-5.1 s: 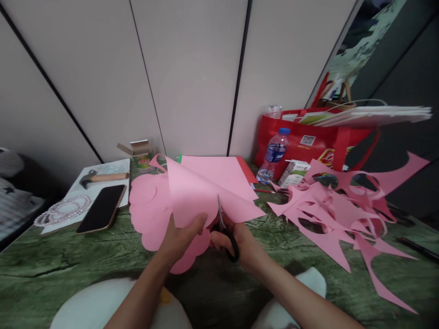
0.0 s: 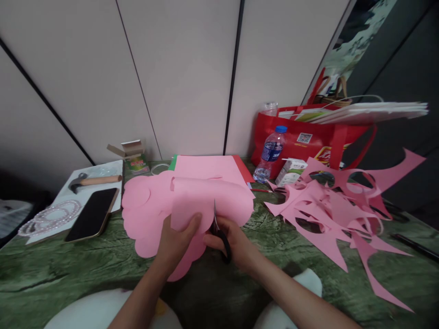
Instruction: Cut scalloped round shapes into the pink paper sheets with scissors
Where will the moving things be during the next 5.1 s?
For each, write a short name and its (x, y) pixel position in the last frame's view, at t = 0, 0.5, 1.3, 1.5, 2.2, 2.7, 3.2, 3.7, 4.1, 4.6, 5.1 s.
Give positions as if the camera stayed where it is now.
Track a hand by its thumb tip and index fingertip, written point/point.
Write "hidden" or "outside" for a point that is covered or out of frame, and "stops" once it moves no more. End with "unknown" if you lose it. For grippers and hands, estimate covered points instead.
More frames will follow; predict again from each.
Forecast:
pink paper sheet with cutouts: (214, 198) (215, 199) (217, 199) (219, 199) (221, 200) (219, 198) (219, 198) (219, 198) (218, 198) (222, 200) (226, 201)
left hand: (200, 214)/(194, 213) (200, 213)/(193, 213) (198, 211)/(194, 215) (198, 209)/(196, 222) (203, 215)/(200, 209) (202, 216)/(198, 208) (201, 214)/(197, 209) stops

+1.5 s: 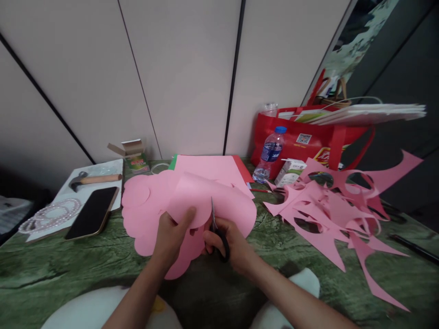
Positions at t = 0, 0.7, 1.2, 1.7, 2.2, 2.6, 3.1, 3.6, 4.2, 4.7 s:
pink paper sheet with cutouts: (218, 198) (220, 200) (218, 197) (218, 198) (218, 198) (217, 197) (221, 200) (225, 200) (225, 201) (228, 203)
left hand: (197, 208)/(195, 221) (202, 214)/(199, 208) (200, 215)/(197, 207) (200, 213)/(196, 208) (199, 214)/(197, 209) (198, 213)/(197, 210) (201, 214)/(199, 209) (201, 215)/(198, 210) (200, 215)/(198, 211) (201, 213)/(198, 216)

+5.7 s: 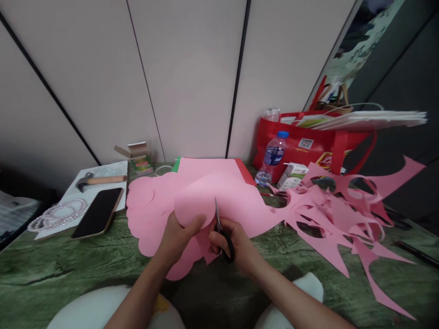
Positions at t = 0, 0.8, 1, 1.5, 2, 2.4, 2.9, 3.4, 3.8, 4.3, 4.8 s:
left hand: (204, 216)/(202, 216) (202, 214)/(197, 218) (201, 213)/(195, 219) (208, 217)/(200, 233) (210, 220)/(202, 235) (209, 219)/(201, 230) (206, 217)/(199, 224) (205, 215)/(197, 220) (205, 215)/(196, 222) (202, 213)/(194, 217) (200, 210)/(194, 221)

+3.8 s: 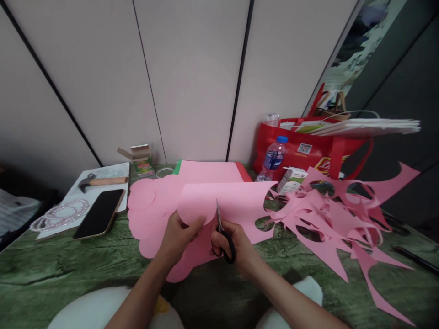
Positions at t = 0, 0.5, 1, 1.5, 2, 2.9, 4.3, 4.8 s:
left hand: (206, 216)/(197, 223) (203, 214)/(195, 219) (201, 211)/(196, 222) (209, 219)/(201, 229) (206, 217)/(199, 224) (202, 213)/(193, 219) (207, 222)/(201, 232) (205, 220)/(197, 230)

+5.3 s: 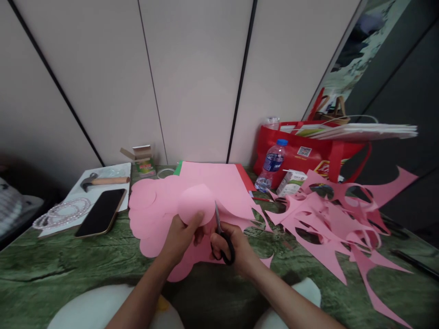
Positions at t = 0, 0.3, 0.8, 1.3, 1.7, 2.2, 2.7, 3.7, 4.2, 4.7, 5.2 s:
pink paper sheet with cutouts: (226, 217) (226, 216) (226, 216) (224, 216) (224, 216) (225, 216) (224, 216) (226, 215) (211, 226) stops
left hand: (205, 214)/(203, 233) (208, 219)/(201, 235) (209, 222)/(203, 235) (207, 221)/(199, 234) (208, 220)/(197, 232) (206, 219)/(196, 234) (205, 216)/(201, 234) (209, 222)/(201, 230) (207, 220)/(197, 233) stops

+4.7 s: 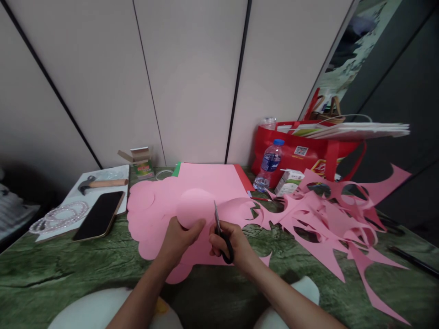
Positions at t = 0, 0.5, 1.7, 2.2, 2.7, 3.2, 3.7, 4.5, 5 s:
black-handled scissors: (219, 231) (217, 233) (220, 230) (220, 231) (222, 229) (222, 229) (222, 228) (256, 207) (259, 207)
pink paper circle: (195, 208) (194, 207) (197, 207) (196, 205) (200, 208) (200, 207) (200, 206) (148, 202) (143, 200)
left hand: (206, 221)/(194, 235) (206, 219)/(197, 239) (206, 219)/(193, 237) (203, 216)/(197, 235) (206, 220)/(197, 240) (205, 219)/(197, 237) (205, 219)/(197, 236) (166, 207)/(167, 210) (169, 203)/(164, 200)
right hand: (205, 239)/(212, 239) (204, 240)/(209, 241) (206, 238)/(212, 238) (205, 237)/(211, 239) (207, 236)/(211, 233) (207, 233)/(214, 235) (209, 231)/(214, 235) (243, 201)/(249, 197) (247, 200)/(251, 199)

